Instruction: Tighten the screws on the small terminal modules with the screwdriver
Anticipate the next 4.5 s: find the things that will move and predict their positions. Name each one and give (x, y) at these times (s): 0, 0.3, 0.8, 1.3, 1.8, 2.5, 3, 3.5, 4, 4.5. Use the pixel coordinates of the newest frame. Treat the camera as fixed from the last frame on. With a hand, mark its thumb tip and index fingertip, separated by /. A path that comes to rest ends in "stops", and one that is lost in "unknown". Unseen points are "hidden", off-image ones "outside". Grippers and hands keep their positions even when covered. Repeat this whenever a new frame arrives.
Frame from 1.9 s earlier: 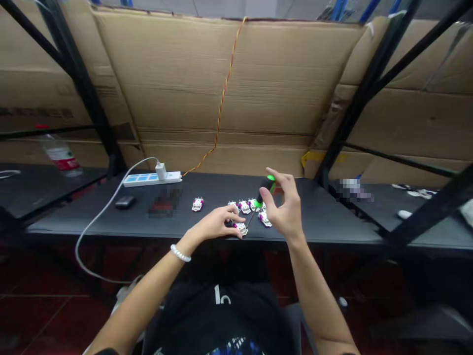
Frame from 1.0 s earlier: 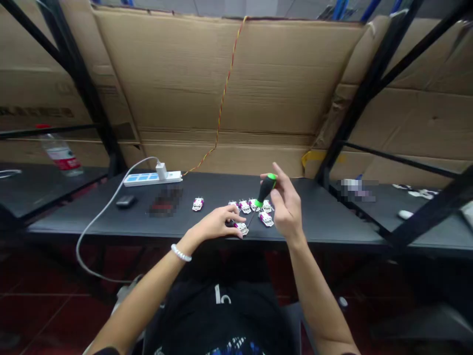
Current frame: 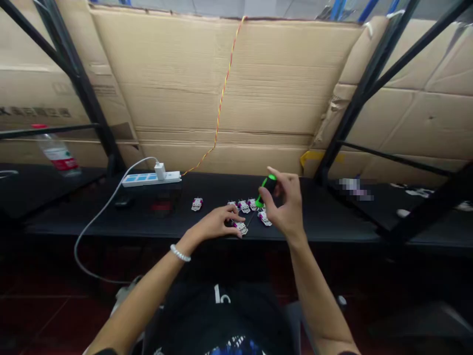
right hand: (264, 189)/(267, 168) (270, 189)/(267, 166) (261, 190)/(267, 166) (265, 189)/(269, 164) (260, 191)/(265, 169) (265, 189)/(267, 168) (264, 189)/(267, 169) (259, 187)/(267, 172) (256, 187)/(269, 177) (261, 187)/(267, 174)

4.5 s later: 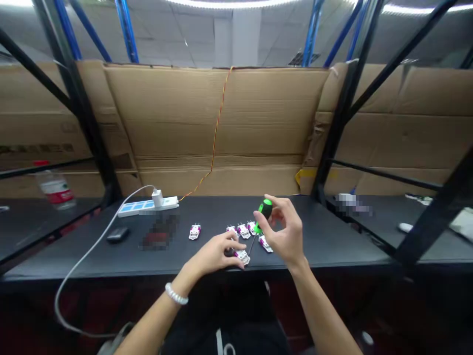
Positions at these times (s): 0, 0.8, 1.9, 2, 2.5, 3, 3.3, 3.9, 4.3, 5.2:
green and black screwdriver: (262, 217) (261, 219) (276, 212) (278, 210) (281, 210) (289, 208) (295, 207) (297, 206) (274, 215) (265, 220)
white and purple terminal module: (243, 257) (243, 257) (244, 259) (244, 259) (246, 255) (246, 252) (248, 248) (245, 252) (249, 254) (250, 254)
left hand: (248, 269)/(248, 250) (246, 270)/(248, 250) (247, 254)/(250, 258) (247, 254)/(249, 261) (243, 250)/(248, 256) (247, 243)/(250, 250) (254, 239)/(253, 247) (247, 244)/(248, 245) (245, 254)/(254, 250) (247, 255)/(254, 251)
right hand: (259, 212)/(264, 198) (263, 216)/(261, 192) (279, 210)/(279, 187) (280, 209)/(281, 187) (283, 208)/(284, 186) (290, 206)/(292, 184) (297, 205)/(298, 182) (298, 204)/(300, 182) (274, 212)/(271, 192) (264, 215)/(261, 196)

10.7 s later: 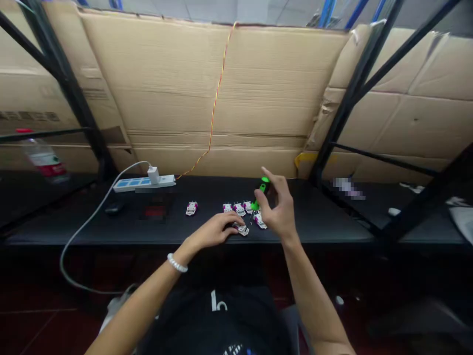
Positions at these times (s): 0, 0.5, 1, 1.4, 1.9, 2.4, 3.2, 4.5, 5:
green and black screwdriver: (259, 195) (261, 194) (257, 194) (258, 193) (260, 194) (260, 194) (262, 193) (272, 189) (267, 190)
left hand: (239, 230)/(246, 228) (240, 230)/(246, 228) (240, 230)/(247, 228) (240, 230)/(247, 228) (240, 230)/(247, 228) (240, 230)/(247, 228) (240, 230)/(248, 228) (240, 233)/(248, 229) (242, 239)/(252, 228)
right hand: (258, 191)/(259, 169) (264, 189)/(262, 166) (255, 191)/(259, 168) (257, 193)/(260, 167) (264, 191)/(261, 166) (260, 192)/(262, 166) (259, 192)/(262, 167) (271, 185)/(274, 167) (269, 188)/(270, 167)

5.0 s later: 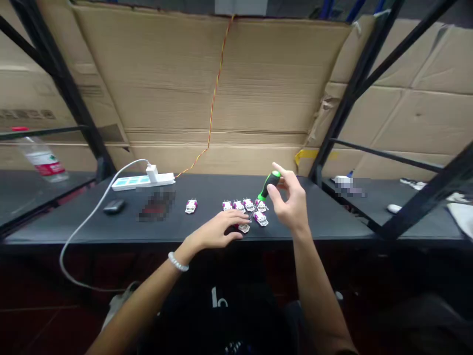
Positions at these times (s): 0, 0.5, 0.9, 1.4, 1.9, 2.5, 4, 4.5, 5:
green and black screwdriver: (268, 187) (269, 187) (278, 184) (282, 183) (280, 184) (278, 183) (254, 192) stops
white and purple terminal module: (191, 206) (191, 206) (191, 206) (191, 206) (191, 206) (191, 207) (232, 225) stops
left hand: (243, 237)/(252, 225) (242, 236)/(252, 227) (243, 232)/(250, 225) (241, 224)/(247, 226) (243, 227)/(251, 224) (195, 211)/(197, 204) (233, 228)/(231, 225) stops
right hand: (269, 186)/(270, 164) (271, 185)/(272, 164) (279, 182)/(283, 162) (283, 182)/(286, 161) (281, 182)/(284, 162) (278, 182)/(283, 162) (252, 190)/(255, 169) (251, 190)/(255, 170) (249, 190)/(255, 173)

